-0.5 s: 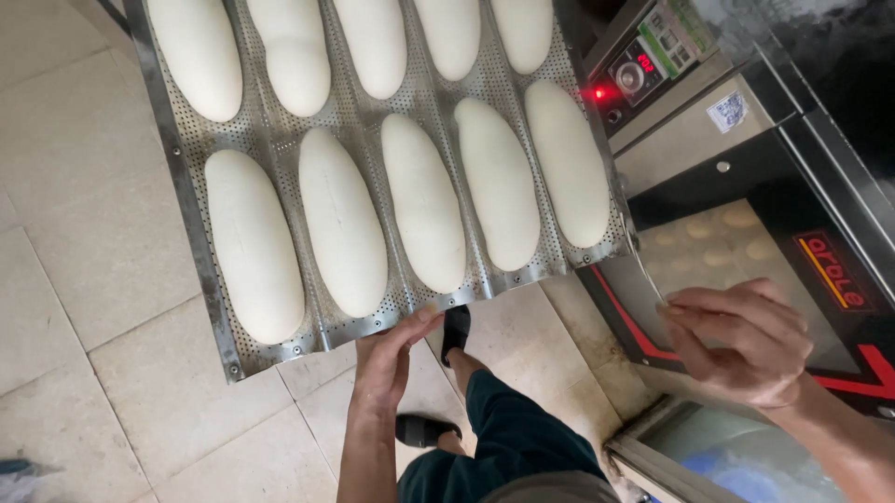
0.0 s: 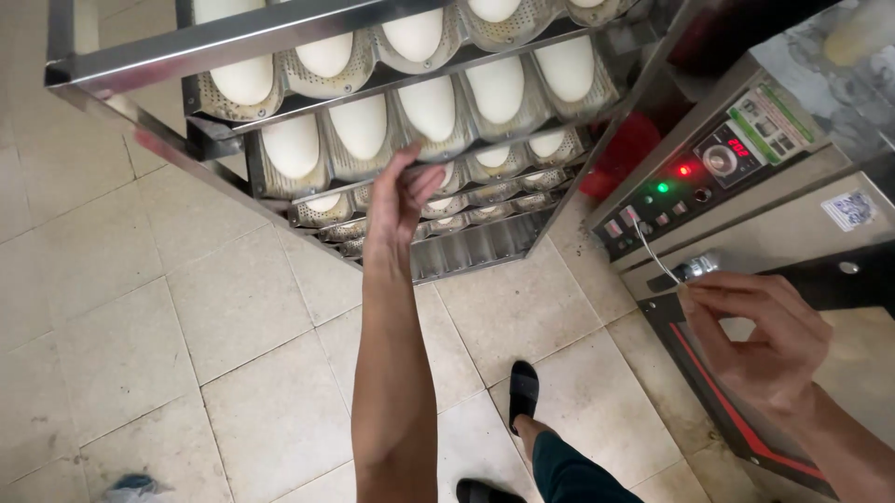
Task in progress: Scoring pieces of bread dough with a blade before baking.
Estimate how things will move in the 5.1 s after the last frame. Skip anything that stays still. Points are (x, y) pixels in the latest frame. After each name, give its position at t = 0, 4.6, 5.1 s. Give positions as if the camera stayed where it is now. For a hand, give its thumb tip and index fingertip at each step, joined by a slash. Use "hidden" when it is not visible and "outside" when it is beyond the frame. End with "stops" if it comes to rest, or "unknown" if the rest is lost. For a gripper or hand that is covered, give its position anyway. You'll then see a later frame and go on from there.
thin metal scoring blade: (657, 257) (495, 264) (337, 276)
right hand: (685, 301)/(698, 297) (512, 294)/(514, 303) (355, 299)/(352, 307)

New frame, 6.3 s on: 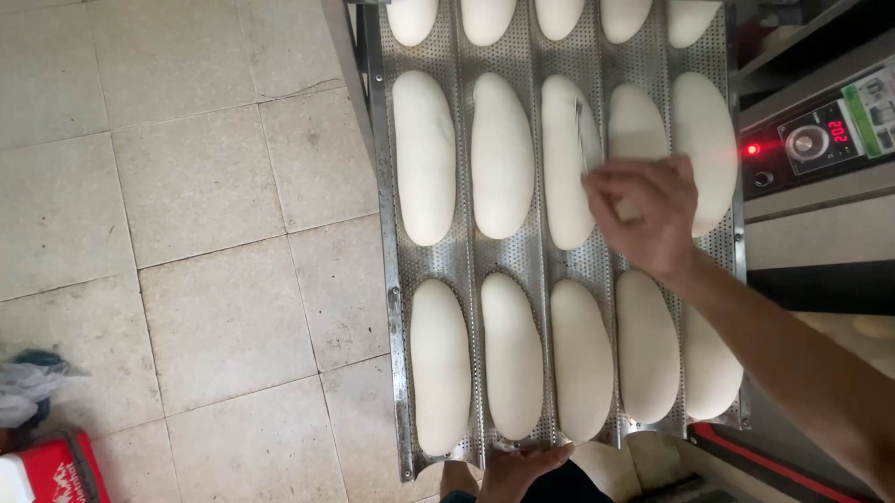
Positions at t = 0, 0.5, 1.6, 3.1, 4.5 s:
thin metal scoring blade: (582, 142) (653, 132) (620, 232) (603, 191) (748, 197)
perforated metal tray of dough: (562, 210) (541, 214) (570, 154) (567, 148) (554, 167)
left hand: (562, 453)/(553, 450) (529, 455)/(516, 458) (564, 346)/(556, 344) (566, 316)/(555, 307) (556, 319)/(544, 295)
right hand: (587, 191)/(594, 197) (658, 166)/(662, 174) (643, 265)/(646, 280) (615, 222)/(615, 230) (755, 242)/(758, 253)

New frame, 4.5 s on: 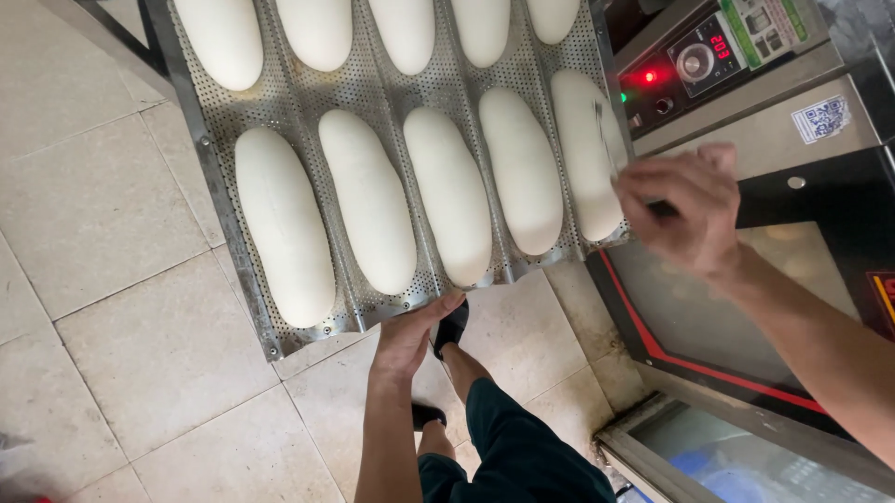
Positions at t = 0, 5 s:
thin metal scoring blade: (606, 142) (536, 158)
right hand: (620, 189)/(623, 200) (545, 189)/(543, 198)

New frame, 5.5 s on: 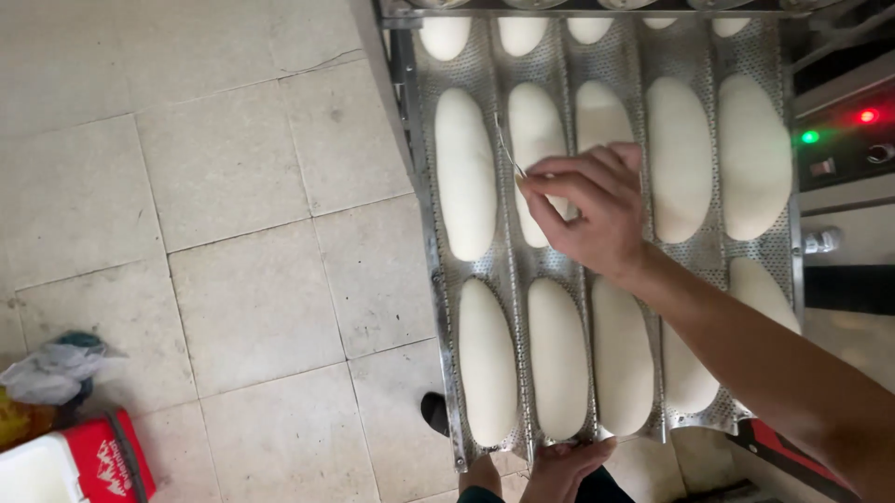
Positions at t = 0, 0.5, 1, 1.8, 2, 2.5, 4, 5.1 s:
thin metal scoring blade: (509, 151) (497, 289) (545, 229) (681, 183) (683, 135) (769, 141) (538, 187) hidden
perforated metal tray of dough: (613, 224) (613, 227) (609, 223) (581, 231) (570, 233) (546, 237) (601, 154) (603, 157)
left hand: (601, 449)/(592, 420) (599, 455)/(597, 428) (599, 455)/(595, 430) (561, 453)/(554, 433) (553, 450)/(544, 426) (527, 453)/(512, 419) (590, 296)/(581, 289) (583, 301)/(573, 276)
right hand: (528, 176)/(533, 184) (519, 299)/(522, 308) (559, 271)/(565, 284) (694, 216)/(704, 235) (688, 174)/(694, 181) (775, 177)/(777, 182) (557, 227)/(555, 233) (692, 326)/(698, 345)

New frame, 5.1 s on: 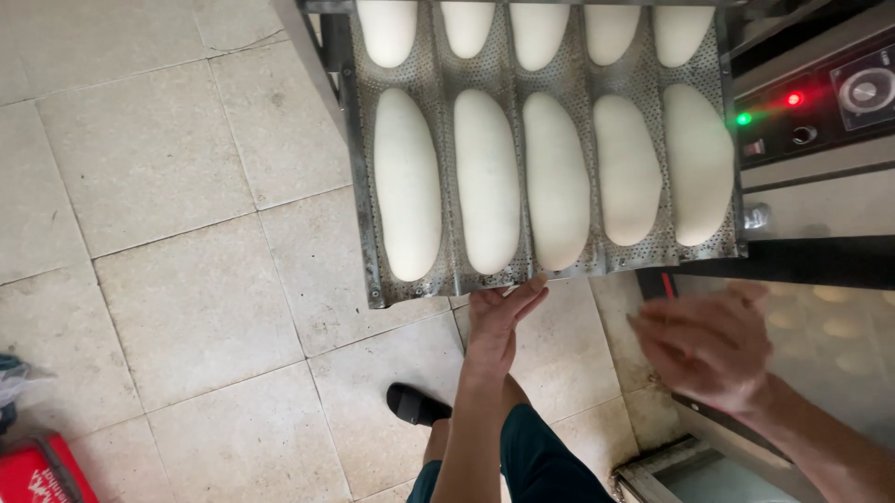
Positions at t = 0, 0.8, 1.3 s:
thin metal scoring blade: hidden (740, 138) (747, 270)
perforated metal tray of dough: (548, 140) (529, 152) (534, 138)
left hand: (533, 288)/(523, 262) (523, 291)/(515, 280) (530, 260)/(515, 242)
right hand: (636, 308)/(642, 326) (747, 171)/(753, 180) (762, 317)/(770, 326)

